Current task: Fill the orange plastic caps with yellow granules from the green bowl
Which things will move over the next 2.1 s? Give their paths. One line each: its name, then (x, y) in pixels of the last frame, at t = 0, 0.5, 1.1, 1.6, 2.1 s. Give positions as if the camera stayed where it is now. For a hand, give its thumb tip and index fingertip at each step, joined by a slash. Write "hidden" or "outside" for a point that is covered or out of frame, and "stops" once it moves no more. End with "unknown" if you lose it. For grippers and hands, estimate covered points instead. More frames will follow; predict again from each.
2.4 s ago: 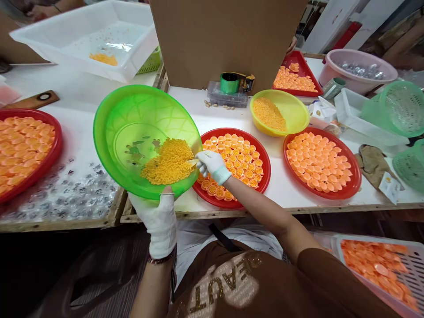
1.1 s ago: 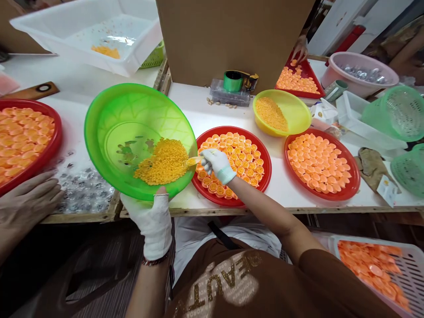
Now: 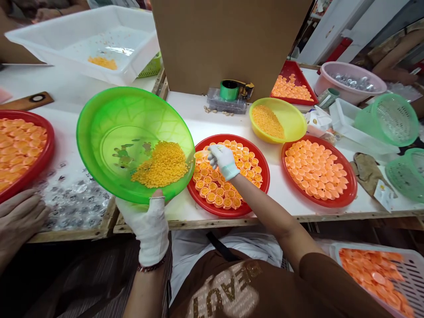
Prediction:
green plastic bowl: (135, 145) (130, 146) (155, 145) (143, 145) (155, 141)
small pale plastic spoon: (205, 155) (206, 153) (199, 159) (212, 151) (195, 161)
left hand: (164, 189)/(131, 181) (161, 191)/(124, 180) (175, 189)/(145, 178) (169, 191)/(133, 179) (177, 186)/(145, 175)
right hand: (209, 146)/(208, 151) (210, 146)/(209, 152) (206, 151)/(205, 155) (216, 149)/(213, 153) (200, 154)/(200, 158)

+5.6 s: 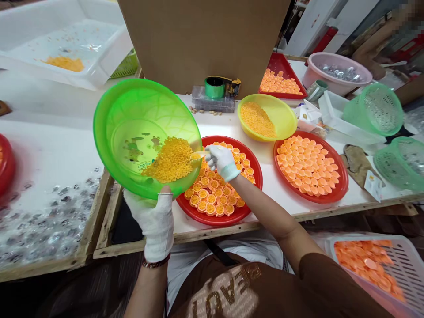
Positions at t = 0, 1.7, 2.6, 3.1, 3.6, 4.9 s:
green plastic bowl: hidden hidden (148, 135) (171, 135) (137, 137) (153, 135)
small pale plastic spoon: (198, 155) (212, 149) (219, 146) (202, 162) (215, 145) (218, 141)
right hand: (207, 146)/(205, 150) (216, 148)/(213, 151) (224, 145)/(222, 148) (207, 155)/(206, 163) (221, 136)/(218, 142) (221, 142)/(219, 142)

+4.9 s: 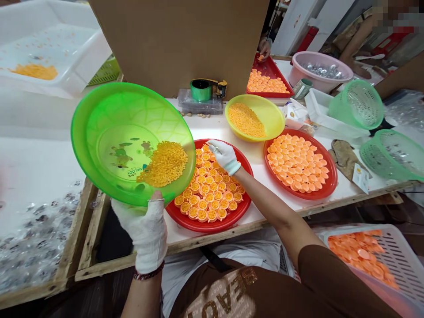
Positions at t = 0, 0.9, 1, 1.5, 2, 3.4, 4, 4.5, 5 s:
green plastic bowl: (133, 144) (142, 144) (142, 144) (171, 141) (144, 144) (161, 140) (174, 141) (156, 141) (185, 139)
small pale plastic spoon: (206, 145) (217, 149) (217, 148) (199, 164) (217, 145) (227, 145) (207, 165) (223, 151) (210, 166)
left hand: (165, 192)/(127, 181) (171, 191)/(136, 181) (171, 191)/(135, 180) (188, 189)/(157, 177) (173, 192)/(138, 181) (184, 187)/(155, 175) (190, 188)/(164, 175) (181, 190)/(148, 177) (197, 186)/(171, 172)
right hand: (209, 146)/(207, 146) (221, 143)/(220, 148) (220, 145)/(219, 149) (205, 158)/(204, 165) (222, 139)/(219, 144) (230, 142)/(226, 145) (216, 154)/(214, 159) (225, 153)/(222, 153) (216, 158)/(215, 163)

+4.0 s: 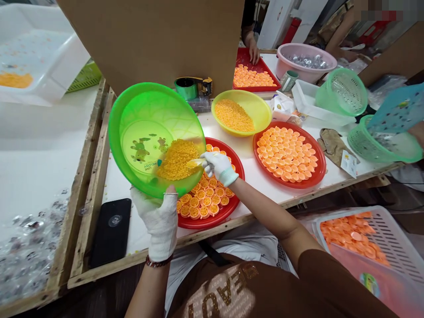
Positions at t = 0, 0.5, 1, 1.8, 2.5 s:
green plastic bowl: (156, 141) (137, 142) (167, 139) (155, 139) (150, 141)
small pale plastic spoon: (195, 163) (210, 149) (199, 164) (217, 144) (222, 144)
left hand: (176, 186)/(149, 176) (167, 189)/(132, 179) (183, 184)/(156, 172) (180, 186)/(150, 175) (177, 188)/(145, 176)
right hand: (203, 152)/(202, 157) (213, 150)/(211, 150) (203, 155)/(203, 161) (222, 144)/(217, 146) (227, 139)/(225, 142)

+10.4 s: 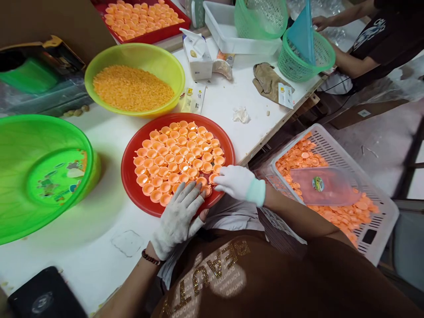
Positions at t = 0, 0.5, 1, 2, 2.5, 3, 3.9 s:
yellow bowl of granules: (135, 79) (135, 79) (135, 79) (135, 79) (134, 86) (122, 74) outside
left hand: (205, 211)/(209, 193) (219, 194)/(215, 177) (214, 202)/(214, 187) (197, 213)/(199, 195) (59, 175)/(63, 165) (50, 65)/(64, 67) outside/(6, 142)

